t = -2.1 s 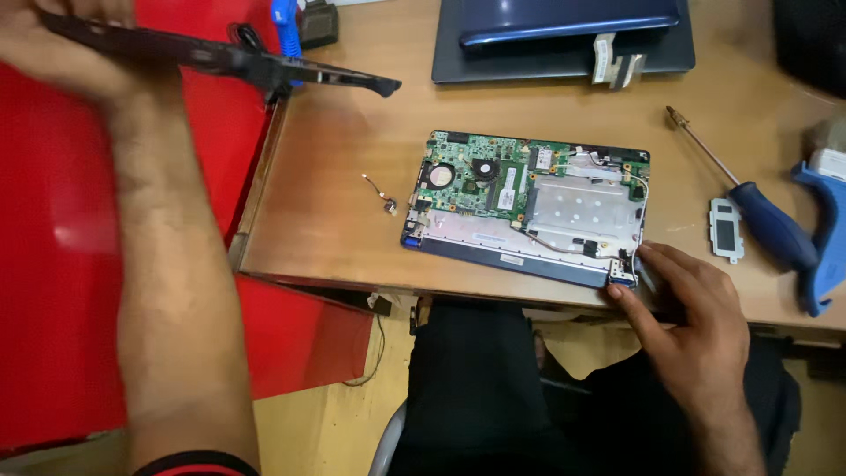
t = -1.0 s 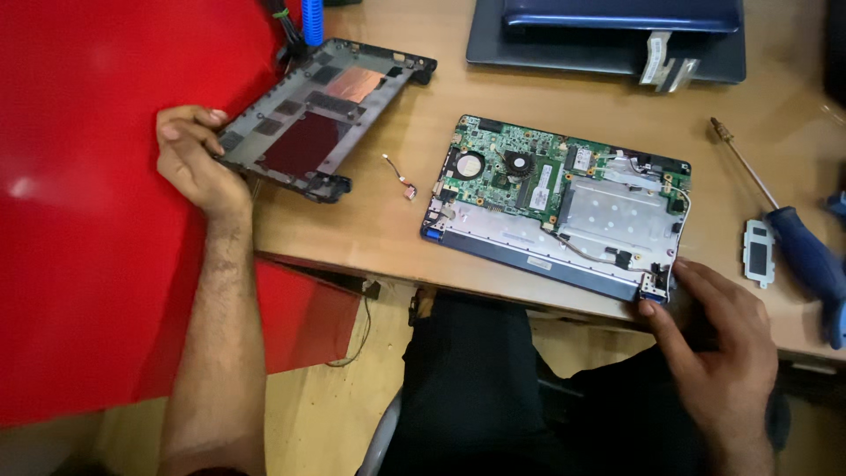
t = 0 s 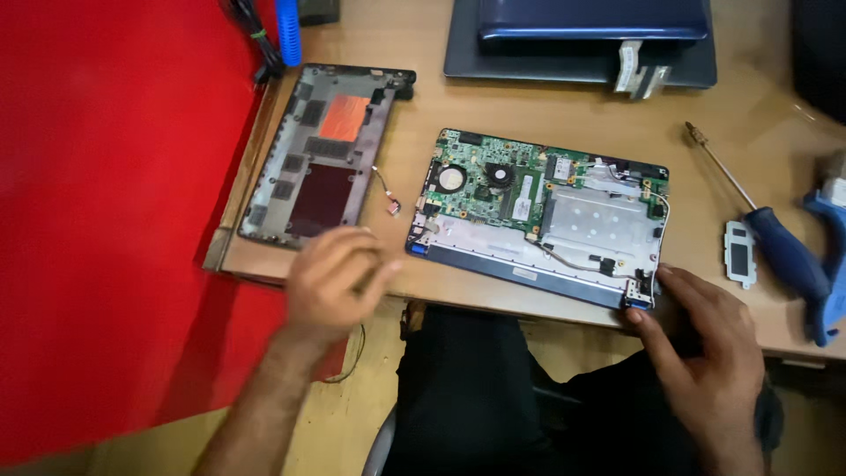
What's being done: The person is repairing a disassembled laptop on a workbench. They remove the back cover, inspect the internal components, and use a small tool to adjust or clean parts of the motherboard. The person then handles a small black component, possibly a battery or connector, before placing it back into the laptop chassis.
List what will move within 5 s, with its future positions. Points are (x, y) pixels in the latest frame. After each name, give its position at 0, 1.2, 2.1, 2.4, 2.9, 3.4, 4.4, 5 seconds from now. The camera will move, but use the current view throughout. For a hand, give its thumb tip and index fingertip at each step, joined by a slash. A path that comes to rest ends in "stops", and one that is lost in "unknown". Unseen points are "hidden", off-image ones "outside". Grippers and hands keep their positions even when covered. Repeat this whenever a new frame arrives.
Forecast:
small round black cooling fan: (500, 175) (500, 175) (455, 171) (458, 178) (461, 177) (457, 175) (456, 159) (452, 172)
left hand: (397, 262)/(387, 256) (461, 267)/(453, 265) (436, 167)/(457, 152) (439, 185)/(466, 168) (453, 186)/(463, 173) (440, 176)/(457, 172) (451, 179)/(463, 172) (445, 187)/(460, 156)

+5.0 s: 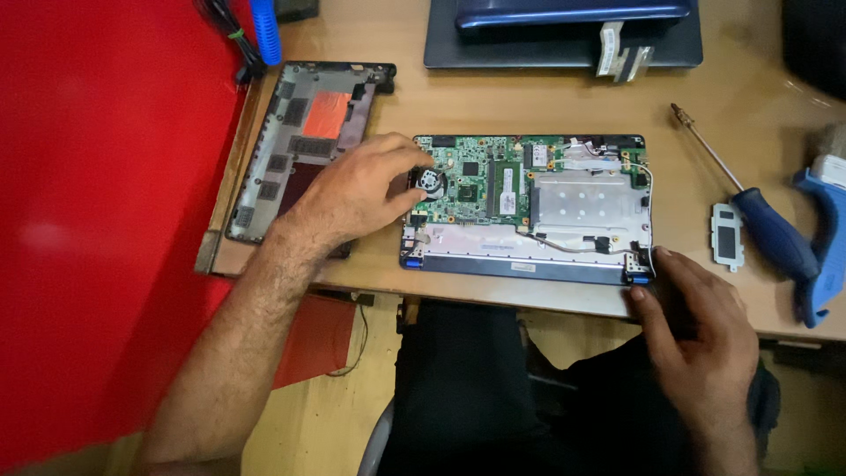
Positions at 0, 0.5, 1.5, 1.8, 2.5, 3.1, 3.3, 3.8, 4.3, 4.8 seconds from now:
left hand: (423, 197)/(434, 163) (416, 199)/(429, 171) (421, 186)/(421, 155) (431, 188)/(426, 168) (431, 191)/(424, 172) (414, 187)/(428, 170) (428, 194)/(435, 170) (431, 188)/(432, 165) (433, 174)/(437, 163) (435, 200)/(444, 173)

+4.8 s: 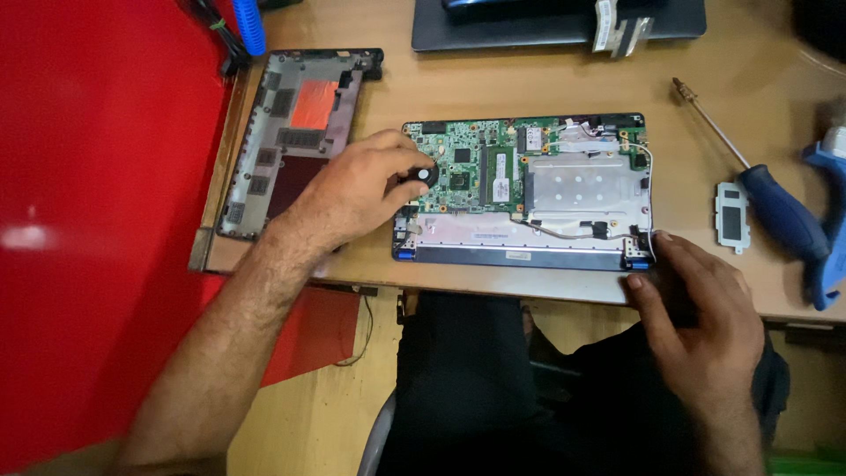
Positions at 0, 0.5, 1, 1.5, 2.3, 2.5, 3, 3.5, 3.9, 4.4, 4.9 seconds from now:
left hand: (425, 190)/(434, 161) (409, 177)/(440, 164) (411, 186)/(432, 166) (398, 182)/(431, 164) (410, 222)/(394, 171) (421, 256)/(393, 199) (429, 252)/(410, 222) (428, 252)/(413, 224) (426, 252)/(412, 224) (396, 246)/(395, 215) (366, 214)/(366, 195)

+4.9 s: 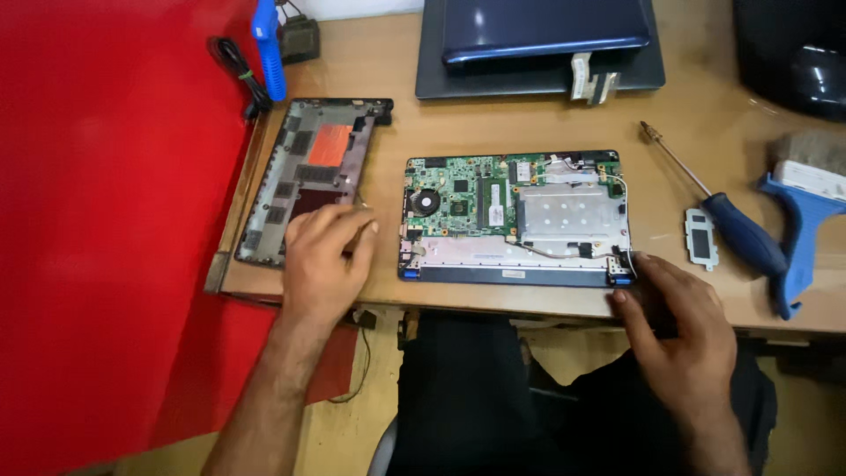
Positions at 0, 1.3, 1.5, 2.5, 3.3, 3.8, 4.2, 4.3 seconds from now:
small power jack with short cable: hidden (422, 227) (409, 219) (412, 234) (417, 259) (420, 248) (417, 238) (416, 236)
left hand: (377, 233)/(377, 217) (412, 287)/(417, 279) (411, 279)/(410, 272) (443, 288)/(437, 265) (420, 277)/(413, 255) (424, 264)/(421, 243) (418, 243)/(417, 219) (416, 240)/(416, 223)
right hand: (623, 298)/(643, 259) (464, 263)/(467, 252) (455, 261)/(463, 247) (468, 307)/(477, 266) (451, 306)/(445, 288) (447, 285)/(443, 267) (440, 266)/(435, 256) (443, 267)/(438, 255)

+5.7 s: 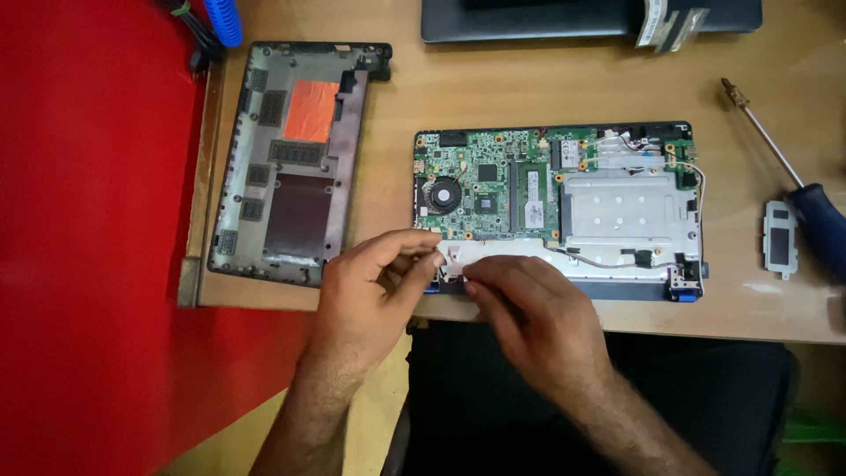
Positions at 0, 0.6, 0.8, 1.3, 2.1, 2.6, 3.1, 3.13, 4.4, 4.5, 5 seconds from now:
small power jack with short cable: (449, 274) (449, 277) (433, 290) (440, 226) (442, 230) (443, 232) (440, 236) (440, 236) (437, 239) (433, 223) (423, 227)
left hand: (436, 259)/(439, 239) (435, 271)/(443, 254) (422, 283)/(423, 263) (418, 229)/(434, 221) (447, 228)/(461, 215) (444, 231)/(445, 210) (443, 233)/(442, 228) (440, 233)/(439, 230) (439, 222)/(443, 219) (434, 205)/(437, 204) (414, 231)/(423, 219)
right hand: (473, 290)/(466, 273) (468, 292)/(462, 276) (453, 309)/(445, 296) (528, 297)/(525, 278) (537, 288)/(533, 272) (539, 290)/(536, 271) (540, 292)/(538, 274) stops

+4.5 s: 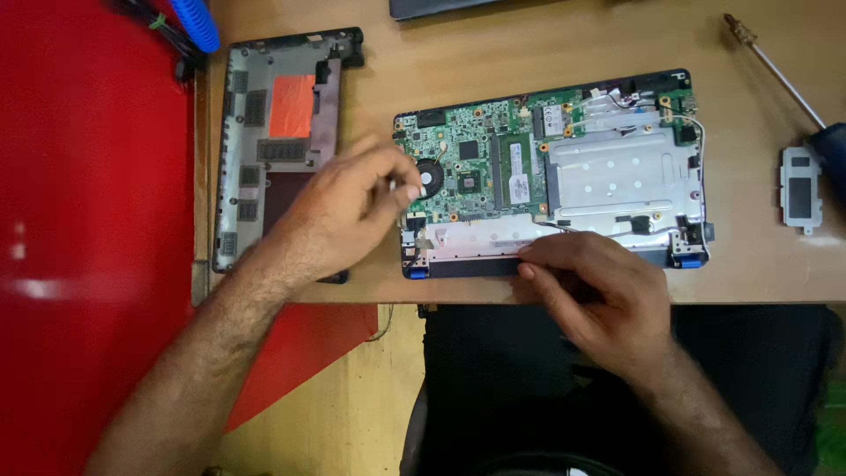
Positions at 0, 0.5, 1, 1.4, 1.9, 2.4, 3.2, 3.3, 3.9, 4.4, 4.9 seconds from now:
small power jack with short cable: (411, 212) (398, 216) (474, 285) (454, 305) (456, 332) (464, 334) (441, 340) (447, 339) (445, 330) (400, 230) (414, 219)
left hand: (410, 193)/(413, 191) (390, 221)/(397, 208) (457, 294)/(459, 279) (466, 340)/(475, 324) (474, 375)/(477, 376) (490, 358)/(464, 312) (466, 327)/(464, 321) (475, 338)/(463, 320) (452, 322)/(452, 311) (401, 228)/(405, 218) (411, 223)/(420, 210)
right hand: (524, 278)/(523, 257) (524, 277)/(523, 258) (495, 308)/(492, 273) (492, 330)/(478, 306) (493, 347)/(483, 338) (502, 333)/(498, 320) (485, 333)/(481, 314) (487, 328)/(482, 312) (484, 331)/(478, 314) (540, 277)/(536, 256) (536, 272)/(535, 251)

